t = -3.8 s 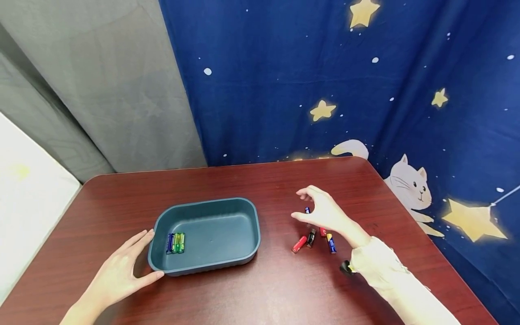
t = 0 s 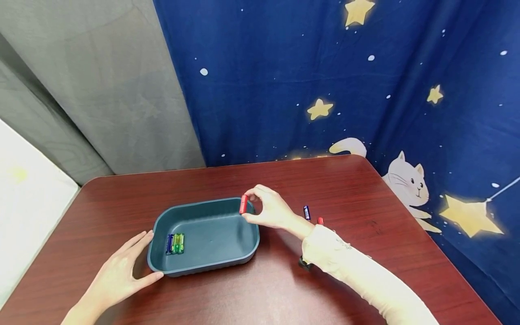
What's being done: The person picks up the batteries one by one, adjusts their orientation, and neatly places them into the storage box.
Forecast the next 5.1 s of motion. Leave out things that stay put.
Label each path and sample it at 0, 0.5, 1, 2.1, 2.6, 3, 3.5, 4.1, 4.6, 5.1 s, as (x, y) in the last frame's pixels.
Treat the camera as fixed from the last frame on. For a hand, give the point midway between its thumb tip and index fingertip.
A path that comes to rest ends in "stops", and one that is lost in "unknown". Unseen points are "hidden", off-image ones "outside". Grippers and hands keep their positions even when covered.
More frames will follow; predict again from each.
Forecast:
red battery: (243, 204) (209, 217) (189, 229) (188, 241) stops
right hand: (239, 208) (205, 221) (184, 234) (184, 246) (182, 247) (183, 241) (182, 231) (211, 207) (260, 188) (294, 194)

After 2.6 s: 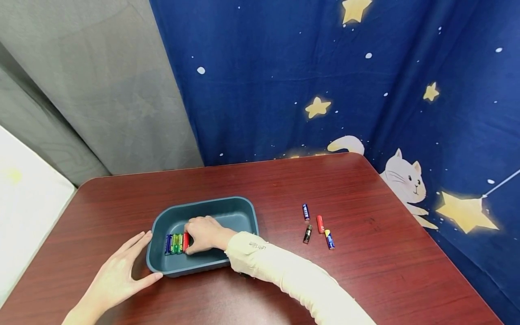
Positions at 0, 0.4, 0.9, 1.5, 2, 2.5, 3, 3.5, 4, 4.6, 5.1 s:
blue and white battery: (306, 212) (306, 212) (306, 212) (306, 212) (306, 212) (306, 212) (306, 212) (306, 212) (305, 209) (282, 195) (238, 199)
right hand: (181, 247) (182, 241) (180, 231) (210, 207) (259, 187) (293, 193) (300, 210) (302, 214) (301, 212) (276, 197) (234, 202)

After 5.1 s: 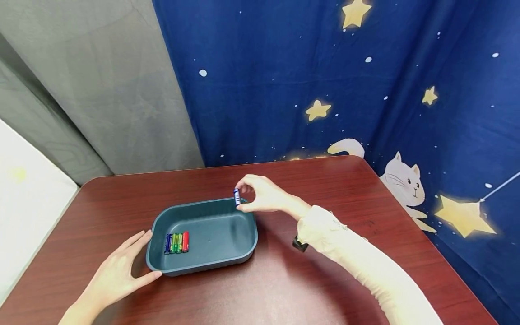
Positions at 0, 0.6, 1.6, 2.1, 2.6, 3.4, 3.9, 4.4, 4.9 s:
blue and white battery: (237, 198) (193, 211) (191, 235) (192, 239) stops
right hand: (233, 200) (190, 214) (186, 237) (187, 241) (186, 242) (185, 237) (212, 224) (279, 207) (300, 228)

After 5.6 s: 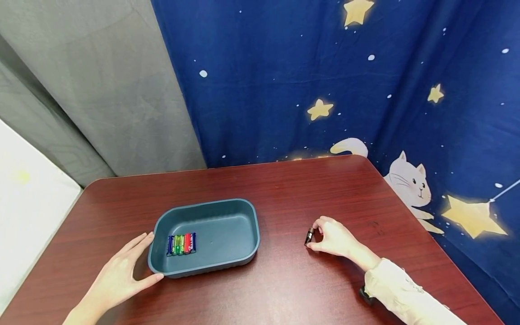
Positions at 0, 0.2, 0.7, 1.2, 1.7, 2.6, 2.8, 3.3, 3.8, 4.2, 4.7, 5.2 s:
black battery: (309, 237) (309, 236) (310, 237) (303, 222) (281, 209) (226, 216) (217, 221) (201, 232) (196, 241) stops
right hand: (307, 241) (307, 241) (307, 240) (300, 226) (277, 211) (221, 218) (213, 223) (196, 234) (192, 242) (195, 245) stops

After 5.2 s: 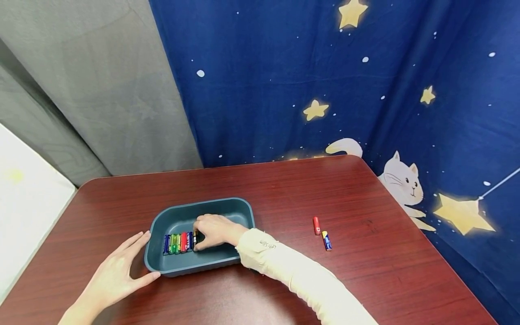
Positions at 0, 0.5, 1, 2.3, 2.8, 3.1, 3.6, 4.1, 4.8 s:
red battery: (317, 226) (317, 226) (317, 226) (317, 226) (317, 226) (317, 225) (317, 224) (307, 211) (256, 206)
right hand: (190, 243) (192, 234) (217, 219) (304, 205) (314, 224) (313, 228) (313, 227) (302, 215) (250, 209)

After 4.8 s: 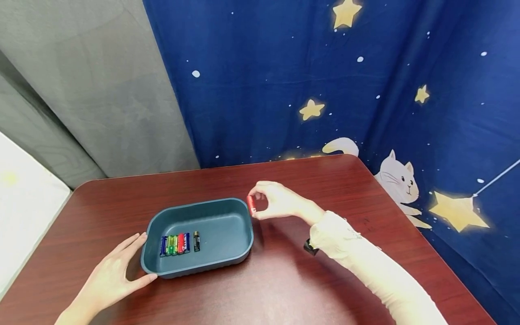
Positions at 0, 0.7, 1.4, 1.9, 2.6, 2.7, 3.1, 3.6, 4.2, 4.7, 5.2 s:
red battery: (252, 206) (210, 224) (203, 235) (200, 238) stops
right hand: (247, 209) (206, 227) (199, 239) (198, 243) (193, 242) (193, 242) (192, 237) (206, 222) (261, 204) (313, 227) (320, 242)

